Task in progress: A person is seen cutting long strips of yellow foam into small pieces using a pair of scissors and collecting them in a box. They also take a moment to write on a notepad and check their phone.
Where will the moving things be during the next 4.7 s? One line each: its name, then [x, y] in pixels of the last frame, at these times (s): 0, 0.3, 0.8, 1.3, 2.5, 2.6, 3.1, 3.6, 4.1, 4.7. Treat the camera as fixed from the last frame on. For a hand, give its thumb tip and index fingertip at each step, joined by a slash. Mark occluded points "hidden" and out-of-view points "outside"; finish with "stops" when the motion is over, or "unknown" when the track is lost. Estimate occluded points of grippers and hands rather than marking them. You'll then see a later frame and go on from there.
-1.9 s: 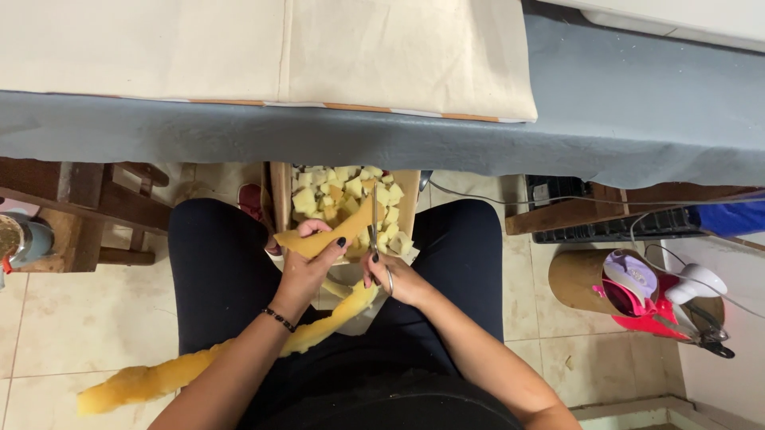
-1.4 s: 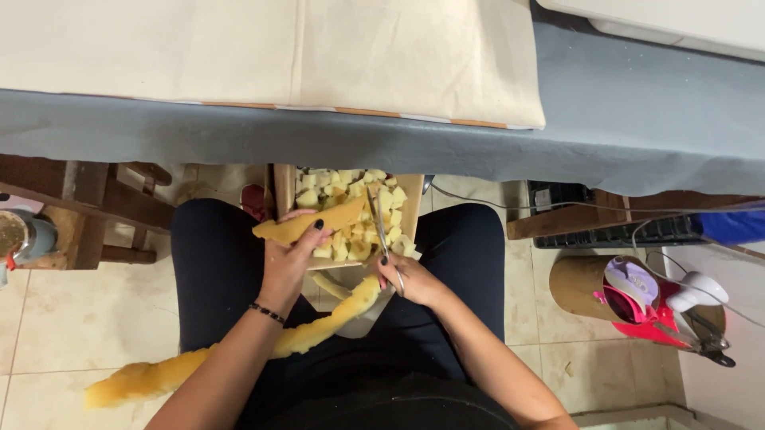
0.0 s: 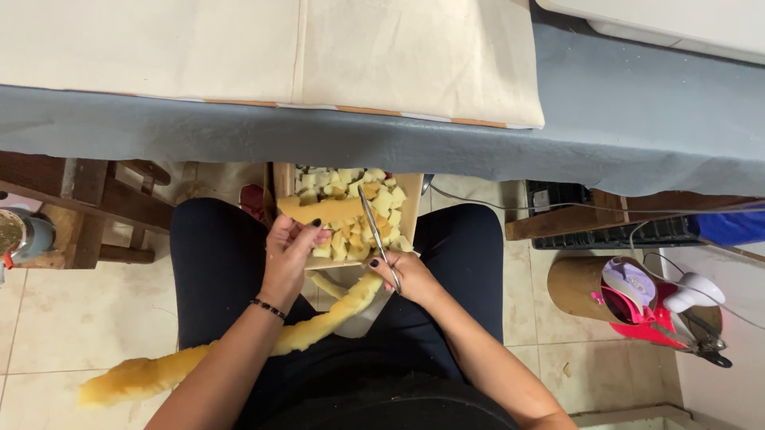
metal scissors: [378, 239] [373, 251] [375, 241] [372, 246] [369, 248] [370, 250] [376, 241] [365, 251] [365, 257] [377, 245]
short orange-yellow foam piece: [320, 211] [322, 215] [323, 213] [338, 207] [340, 211] [337, 212] [346, 216] [334, 228] [332, 216] hidden
left hand: [317, 224]/[310, 214] [325, 229]/[319, 226] [315, 220]/[309, 221] [336, 212]/[326, 196] [331, 216]/[326, 201] [327, 214]/[327, 196] [348, 227]/[338, 206] [351, 232]/[346, 216] [335, 221]/[331, 206] [345, 222]/[335, 185]
right hand: [371, 260]/[385, 282] [363, 266]/[371, 280] [369, 262]/[383, 283] [362, 269]/[375, 276] [361, 271]/[375, 287] [362, 271]/[373, 285] [368, 260]/[380, 280] [358, 271]/[368, 279] [359, 275]/[370, 287] [369, 259]/[369, 270]

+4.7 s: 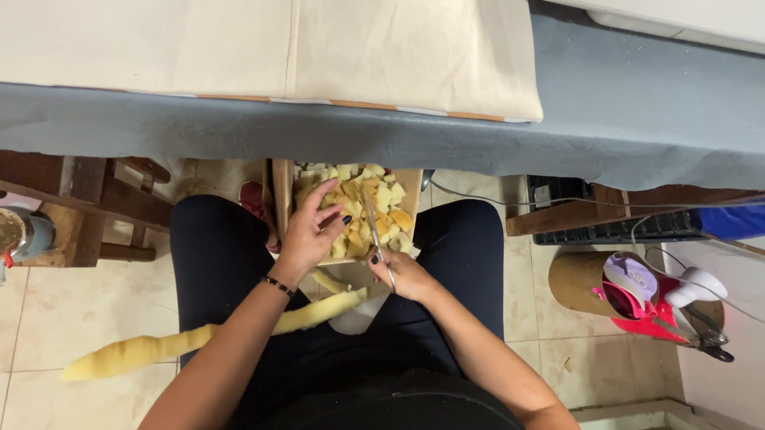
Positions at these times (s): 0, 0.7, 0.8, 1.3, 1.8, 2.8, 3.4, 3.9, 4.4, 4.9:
metal scissors: [377, 242] [420, 248] [418, 253] [373, 276] [362, 250] [353, 295] [348, 282] stops
long yellow foam strip: [213, 334] [219, 335] [213, 341] [196, 307] [284, 244] [225, 206] [214, 209] [219, 206] stops
left hand: [344, 219]/[333, 182] [255, 322]/[267, 280] [246, 326]/[264, 288] [278, 249]/[275, 264] [288, 261]/[286, 246] [300, 253]/[296, 218] [286, 242]/[284, 213] [298, 244]/[287, 224] [307, 257]/[298, 231] [284, 231]/[264, 224]
right hand: [368, 256]/[369, 267] [406, 268]/[392, 265] [392, 285]/[388, 253] [363, 322]/[361, 282] [348, 282]/[356, 280] [343, 325]/[351, 311] [342, 306]/[359, 305] [344, 313]/[360, 313] [340, 309]/[356, 306] [345, 306]/[364, 308]

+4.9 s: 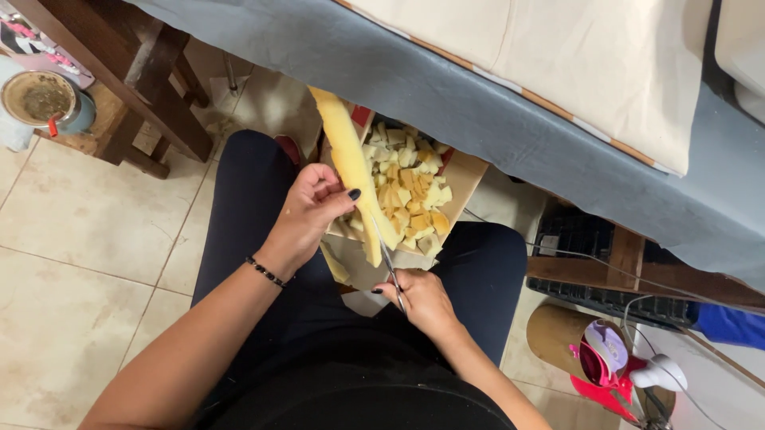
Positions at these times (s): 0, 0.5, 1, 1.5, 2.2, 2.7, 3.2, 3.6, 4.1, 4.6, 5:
long yellow foam strip: [347, 153] [360, 166] [361, 165] [363, 167] [374, 175] [367, 179] [370, 187] [371, 191] [369, 200] [372, 210] [377, 218]
left hand: [358, 193]/[338, 180] [366, 216]/[356, 198] [369, 209]/[359, 194] [369, 205]/[360, 193] [374, 224]/[370, 207] [376, 238]/[373, 223] [378, 206]/[368, 183] [387, 229]/[382, 212] [380, 237]/[357, 182] [371, 200]/[356, 177] [380, 225]/[369, 196]
right hand: [378, 285]/[392, 293] [376, 296]/[394, 295] [373, 289]/[391, 296] [378, 286]/[389, 296] [380, 290]/[390, 296] [377, 283]/[384, 288] [380, 291]/[383, 296] [379, 300]/[394, 298] [378, 290]/[399, 288] [388, 274]/[394, 291] [382, 269]/[389, 273]

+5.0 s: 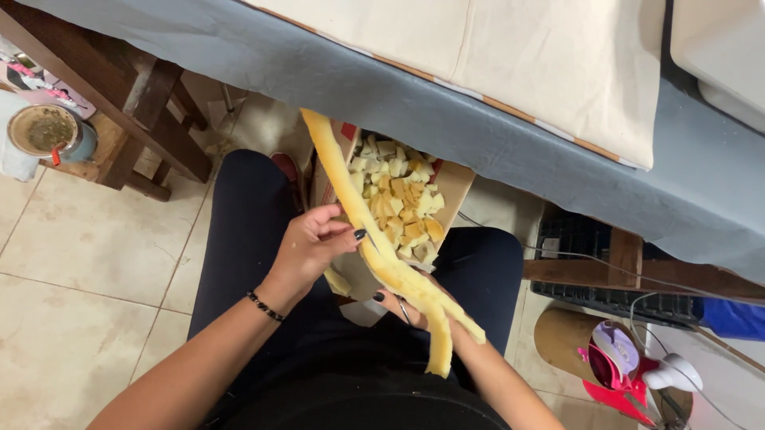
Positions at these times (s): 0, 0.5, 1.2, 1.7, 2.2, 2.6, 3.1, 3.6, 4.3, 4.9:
long yellow foam strip: [365, 228] [355, 223] [357, 230] [358, 235] [356, 237] [359, 248] [353, 249] [361, 250] [368, 260] [376, 255]
left hand: [367, 234]/[357, 207] [362, 233]/[355, 210] [351, 218]/[344, 209] [360, 246]/[336, 202] [355, 253]/[342, 200] [349, 254]/[348, 196] [347, 242]/[345, 204] [348, 228]/[346, 222] [356, 256]/[354, 248] [358, 246]/[358, 228]
right hand: [373, 278]/[381, 281] [375, 286]/[383, 273] [374, 294]/[384, 284] [378, 298]/[392, 297] [377, 300]/[396, 306] [374, 304]/[402, 307] [377, 300]/[403, 311] [360, 295]/[387, 307] [368, 301]/[390, 300] [374, 288]/[394, 301]

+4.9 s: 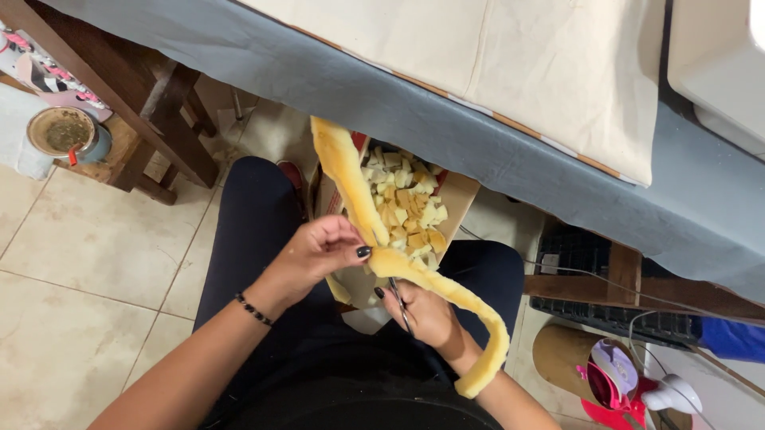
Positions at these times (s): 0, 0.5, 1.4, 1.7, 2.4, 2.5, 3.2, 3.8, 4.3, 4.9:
metal scissors: [394, 288] [422, 278] [467, 262] [477, 274] [411, 262] [409, 251] [398, 249] [402, 252] [398, 258] [395, 247]
long yellow foam strip: [384, 259] [359, 234] [271, 255] stops
pale yellow foam offcut strip: hidden [402, 245] [402, 245] [399, 237] [362, 227] [360, 221] [350, 217] [349, 216] [361, 213] [363, 210]
left hand: [366, 251]/[366, 233] [324, 206]/[328, 185] [293, 310]/[282, 321] [373, 266]/[366, 236] [316, 242]/[314, 235] [312, 239]/[310, 232] [308, 235]/[308, 231] [306, 235]/[309, 222] [313, 229]/[317, 218] [315, 226]/[320, 215]
right hand: [379, 293]/[398, 307] [410, 321]/[425, 319] [449, 280]/[446, 280] [455, 293]/[455, 292] [403, 277]/[405, 284] [399, 267]/[403, 279] [387, 264]/[394, 279] [391, 264]/[397, 284] [389, 276]/[395, 285] [389, 261]/[392, 283]

